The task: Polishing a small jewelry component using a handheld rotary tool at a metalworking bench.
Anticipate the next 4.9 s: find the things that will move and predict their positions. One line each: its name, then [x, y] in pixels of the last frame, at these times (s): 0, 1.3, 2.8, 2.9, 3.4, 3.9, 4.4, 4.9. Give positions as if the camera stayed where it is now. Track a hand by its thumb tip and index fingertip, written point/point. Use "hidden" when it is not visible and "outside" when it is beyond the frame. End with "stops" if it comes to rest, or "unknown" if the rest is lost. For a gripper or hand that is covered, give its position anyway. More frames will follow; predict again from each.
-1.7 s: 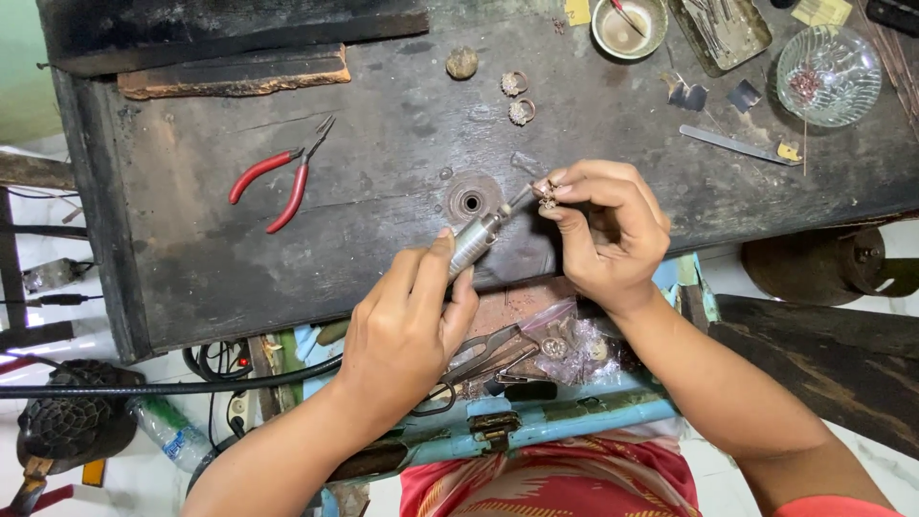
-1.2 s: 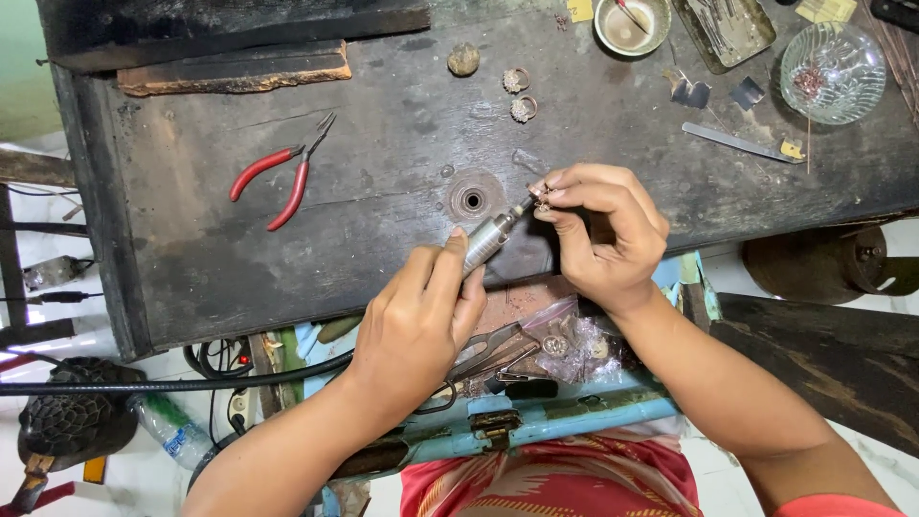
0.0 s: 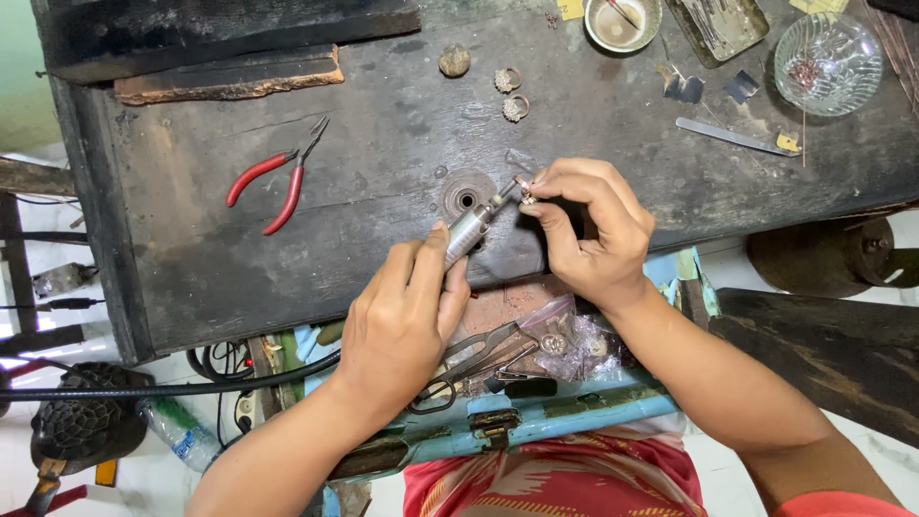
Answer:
silver rotary tool handpiece: [462, 237] [456, 233] [427, 235] [429, 234] [441, 236] [455, 239] [465, 230] [471, 232]
ring with ornate cluster setting: [526, 192] [512, 193] [518, 183] [516, 178] [535, 170] [536, 172] [530, 172] [528, 176]
left hand: [457, 265]/[444, 237] [452, 259]/[439, 234] [421, 257]/[411, 229] [426, 256]/[415, 229] [435, 262]/[427, 232] [450, 263]/[440, 231] [462, 254]/[450, 223] [466, 259]/[452, 229]
right hand: [528, 193]/[537, 190] [513, 195]/[520, 189] [519, 189]/[527, 180] [522, 187]/[523, 181] [530, 182]/[551, 152] [542, 179]/[549, 160] [537, 179]/[545, 162] [538, 180]/[543, 166]

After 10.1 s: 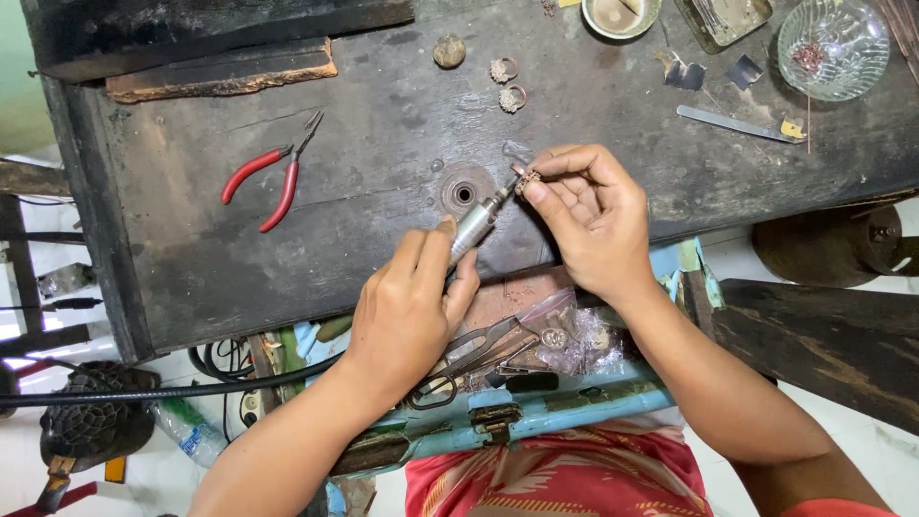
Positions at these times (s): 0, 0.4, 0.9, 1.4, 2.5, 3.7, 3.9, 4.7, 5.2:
silver rotary tool handpiece: [471, 230] [464, 226] [459, 231] [464, 229] [450, 232] [460, 232] [459, 233] [459, 233] [448, 239]
left hand: [465, 257]/[454, 233] [458, 253]/[447, 229] [455, 255]/[444, 228] [459, 254]/[449, 228] [443, 258]/[435, 229] [454, 260]/[444, 231] [452, 261]/[442, 232] [451, 262]/[441, 235] [443, 266]/[433, 239]
right hand: [534, 183]/[544, 168] [532, 186]/[538, 168] [532, 183]/[534, 169] [527, 188]/[530, 173] [532, 178]/[535, 161] [522, 191]/[524, 182] [523, 190]/[525, 182] [524, 190]/[523, 182] [533, 183]/[533, 170]

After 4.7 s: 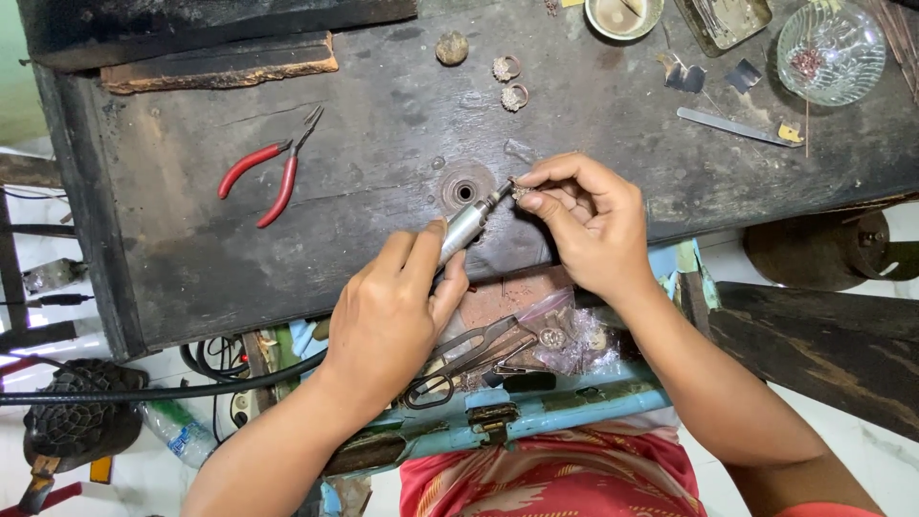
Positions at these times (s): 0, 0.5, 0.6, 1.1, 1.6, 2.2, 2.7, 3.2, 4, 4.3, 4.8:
silver rotary tool handpiece: [461, 231] [450, 236] [459, 242] [458, 239] [461, 227] [459, 244] [463, 223] [494, 201] [478, 200] [475, 199] [483, 207]
ring with ornate cluster setting: [518, 190] [527, 185] [529, 186] [525, 187] [543, 186] [527, 209] [553, 180] [564, 172] [570, 162] [563, 164] [559, 173]
left hand: [452, 260]/[442, 233] [445, 264]/[434, 236] [457, 270]/[444, 240] [452, 265]/[442, 235] [446, 255]/[442, 219] [456, 265]/[447, 234] [462, 248]/[449, 213] [489, 227]/[470, 203] [471, 231]/[452, 204] [468, 225]/[451, 201] [477, 233]/[466, 197]
right hand: [526, 189]/[525, 181] [535, 182]/[535, 168] [534, 183]/[534, 169] [530, 185]/[529, 176] [530, 192]/[528, 163] [521, 207]/[519, 197] [541, 190]/[554, 164] [558, 180]/[579, 171] [560, 179]/[574, 139] [557, 177]/[562, 152] [559, 179]/[556, 160]

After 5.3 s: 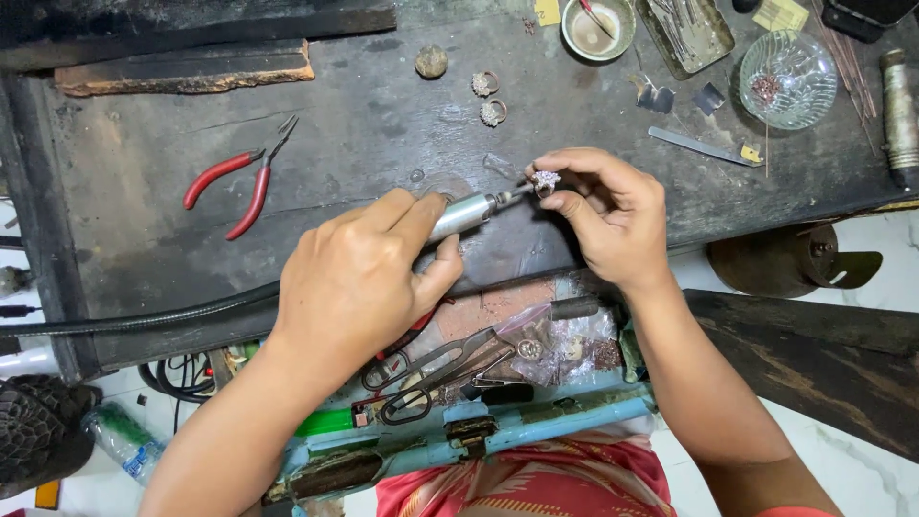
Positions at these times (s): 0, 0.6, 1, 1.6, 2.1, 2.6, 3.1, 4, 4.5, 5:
silver rotary tool handpiece: [455, 217] [449, 218] [423, 202] [432, 205] [441, 213] [465, 222] [472, 229] [449, 225] [460, 227] [470, 238]
ring with ornate cluster setting: [544, 182] [554, 174] [557, 169] [553, 178] [554, 180] [553, 196] [546, 204] [557, 198] [552, 195] [542, 208]
left hand: [447, 242]/[436, 211] [440, 240]/[434, 211] [413, 224]/[410, 196] [422, 229]/[416, 200] [431, 236]/[425, 206] [453, 245]/[448, 213] [463, 257]/[451, 229] [436, 253]/[427, 223] [450, 254]/[442, 220] [464, 262]/[448, 237]
right hand: [539, 194]/[541, 165] [551, 186]/[555, 158] [562, 176]/[560, 151] [549, 191]/[575, 169] [545, 204]/[575, 176] [532, 216]/[578, 198] [531, 215]/[564, 203] [543, 216]/[573, 193] [538, 204]/[546, 179] [526, 213]/[535, 194]

